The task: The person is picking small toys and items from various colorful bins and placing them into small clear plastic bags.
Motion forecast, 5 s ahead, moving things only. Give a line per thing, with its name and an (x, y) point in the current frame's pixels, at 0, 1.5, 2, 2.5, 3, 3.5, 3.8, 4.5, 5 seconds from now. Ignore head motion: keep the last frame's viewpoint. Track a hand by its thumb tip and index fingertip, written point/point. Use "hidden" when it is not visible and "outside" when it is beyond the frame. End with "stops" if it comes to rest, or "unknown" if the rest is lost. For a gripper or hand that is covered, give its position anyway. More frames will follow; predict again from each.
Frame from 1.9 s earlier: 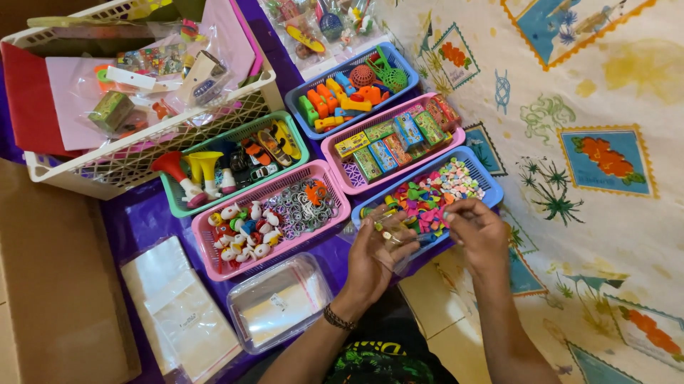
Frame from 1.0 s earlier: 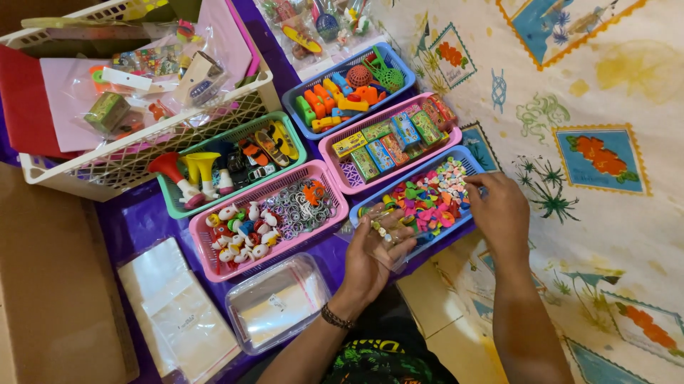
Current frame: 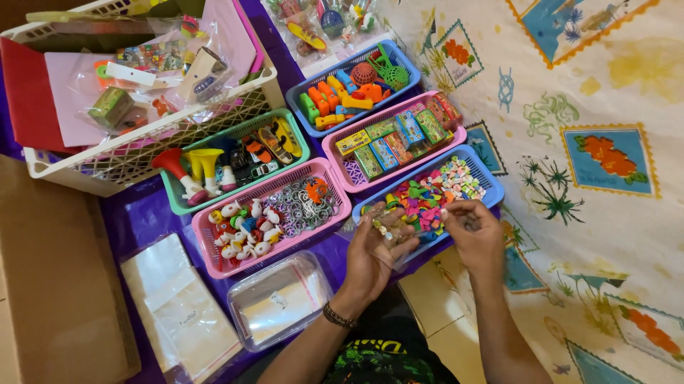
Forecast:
small clear plastic bag with beads: (386, 235) (384, 236) (387, 241) (390, 249) (389, 244) (384, 237) (388, 237) (383, 235) (378, 241)
left hand: (366, 215)/(384, 203) (365, 214)/(383, 202) (368, 220)/(394, 198) (356, 233)/(398, 203) (354, 227)/(397, 201) (356, 218)/(393, 197) (360, 219)/(394, 199) (353, 218)/(387, 196) (354, 216)/(382, 200)
right hand: (442, 215)/(446, 205) (436, 226)/(428, 222) (472, 189)/(470, 184) (472, 189)/(473, 179) (474, 187)/(473, 181) (467, 189)/(470, 186) (453, 192)/(456, 187) (462, 191)/(462, 185) (419, 257)/(415, 252)

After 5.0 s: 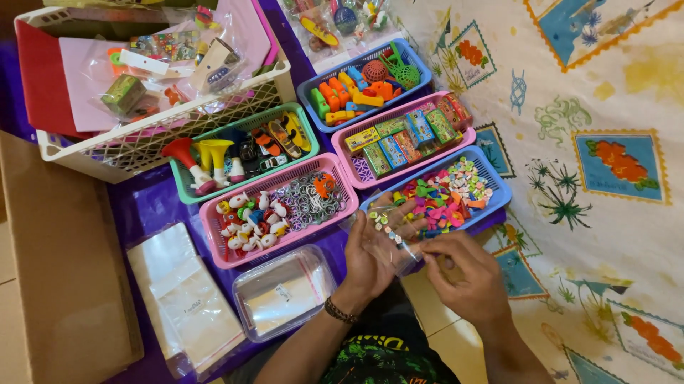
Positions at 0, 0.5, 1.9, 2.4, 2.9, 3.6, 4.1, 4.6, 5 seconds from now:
small clear plastic bag with beads: (387, 237) (378, 232) (314, 294) (304, 312) (307, 318) (313, 314) (313, 313) (308, 310) (303, 312)
left hand: (363, 212)/(391, 197) (357, 214)/(372, 187) (308, 299)/(310, 284) (271, 310)/(278, 299) (302, 310)/(299, 300) (315, 306)/(313, 298) (313, 304)/(313, 298) (313, 304)/(312, 298) (299, 302)/(304, 288)
right hand: (427, 254)/(424, 250) (411, 254)/(417, 252) (322, 271)/(322, 268) (312, 290)/(312, 255) (319, 291)/(314, 286) (313, 293)/(313, 291) (315, 284)/(314, 292) (308, 286)/(308, 294) (303, 291)/(304, 270)

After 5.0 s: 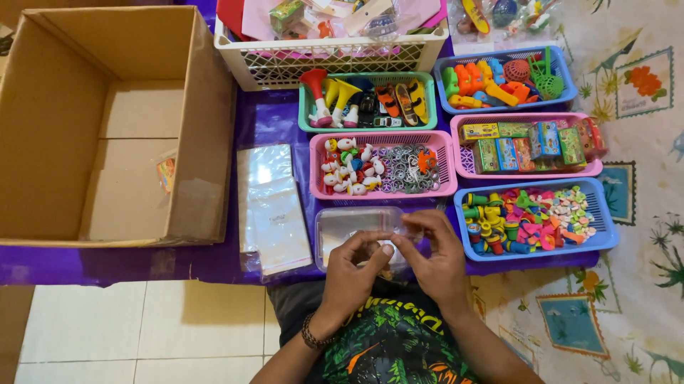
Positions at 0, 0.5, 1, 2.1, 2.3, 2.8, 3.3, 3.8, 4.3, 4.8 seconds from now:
small clear plastic bag with beads: (389, 256) (391, 261) (392, 261) (386, 264) (384, 265) (379, 267) (369, 246) (375, 255) (367, 251) (364, 251)
left hand: (390, 246)/(394, 237) (393, 251)/(396, 242) (394, 250)/(394, 250) (384, 251)/(390, 245) (386, 252)/(388, 247) (385, 254)/(384, 255) (363, 237)/(367, 230) (377, 243)/(375, 239) (353, 238)/(360, 220) (340, 234)/(356, 224)
right hand: (395, 239)/(404, 220) (399, 241)/(401, 240) (402, 239)/(402, 242) (393, 244)/(395, 240) (396, 245)/(397, 243) (432, 226)/(431, 234) (469, 295)/(448, 284) (438, 269)/(435, 247) (390, 231)/(393, 227) (391, 229)/(397, 225)

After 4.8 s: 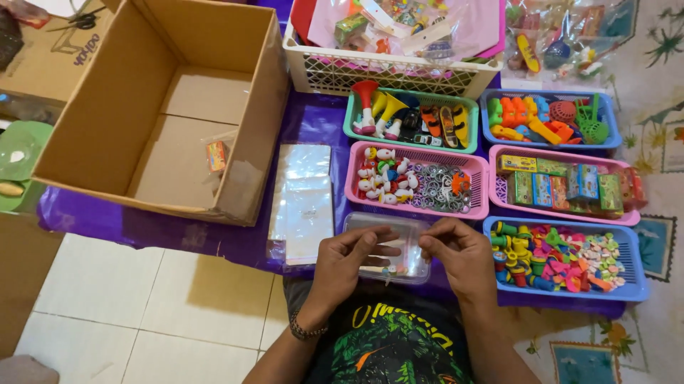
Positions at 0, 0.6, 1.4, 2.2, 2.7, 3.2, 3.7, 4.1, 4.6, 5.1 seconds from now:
small clear plastic bag with beads: (393, 254) (400, 252) (400, 257) (407, 262) (409, 261) (410, 260) (409, 255) (407, 253) stops
left hand: (377, 232)/(391, 226) (385, 234)/(397, 225) (379, 232)/(395, 229) (393, 242)/(407, 239) (401, 247)/(411, 237) (398, 244)/(413, 236) (390, 239)/(403, 231) (391, 248)/(397, 227) (384, 241)/(396, 230) (380, 232)/(393, 229)
right hand: (421, 239)/(427, 236) (428, 240)/(427, 237) (425, 241)/(419, 236) (420, 248)/(416, 241) (422, 245)/(416, 240) (428, 244)/(422, 237) stops

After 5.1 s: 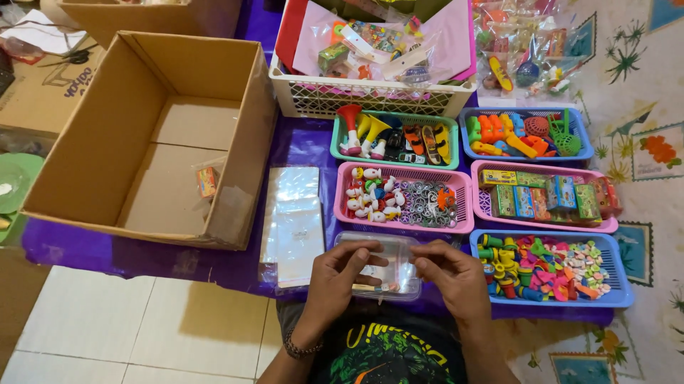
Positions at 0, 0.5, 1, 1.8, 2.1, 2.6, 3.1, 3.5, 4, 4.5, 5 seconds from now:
small clear plastic bag with beads: (391, 269) (397, 264) (400, 256) (406, 238) (409, 237) (413, 240) (417, 241) (411, 242) stops
left hand: (368, 251)/(380, 247) (370, 241)/(385, 235) (377, 236)/(386, 229) (379, 234)/(379, 221) (380, 234)/(382, 219) (378, 239)/(386, 236) (378, 236)/(389, 236) (366, 232)/(378, 229) (366, 233)/(377, 231) (369, 237)/(379, 238) (372, 249)/(377, 233)
right hand: (416, 262)/(412, 249) (424, 247)/(422, 236) (433, 244)/(432, 234) (438, 235)/(436, 227) (444, 231)/(446, 223) (449, 239)/(453, 243) (454, 242)/(456, 247) (476, 228)/(465, 230) (427, 247)/(432, 217) (444, 236)/(448, 238) (443, 243)/(444, 253)

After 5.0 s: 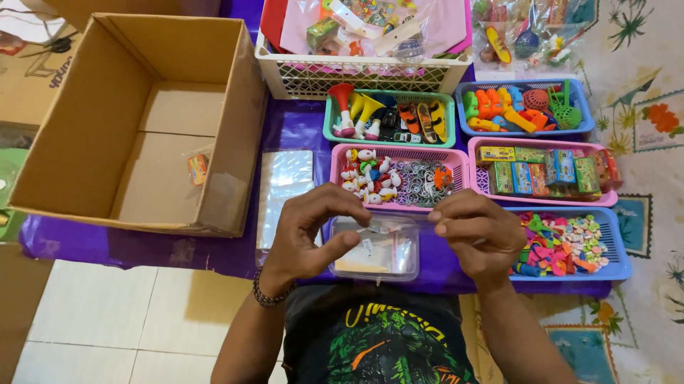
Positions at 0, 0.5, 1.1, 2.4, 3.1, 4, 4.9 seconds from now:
small clear plastic bag with beads: (400, 225) (404, 225) (398, 225) (397, 227) (389, 226) (327, 249) (306, 254)
left hand: (361, 235)/(366, 218) (373, 229)/(370, 218) (378, 230)/(377, 215) (392, 230)/(395, 199) (375, 233)/(376, 216) (323, 254)/(319, 225) (304, 255)/(297, 229)
right hand: (434, 225)/(436, 235) (438, 220)/(439, 235) (413, 243)/(420, 192) (422, 223)/(439, 198) (400, 246)/(398, 204) (341, 239)/(338, 245) (317, 241)/(314, 245)

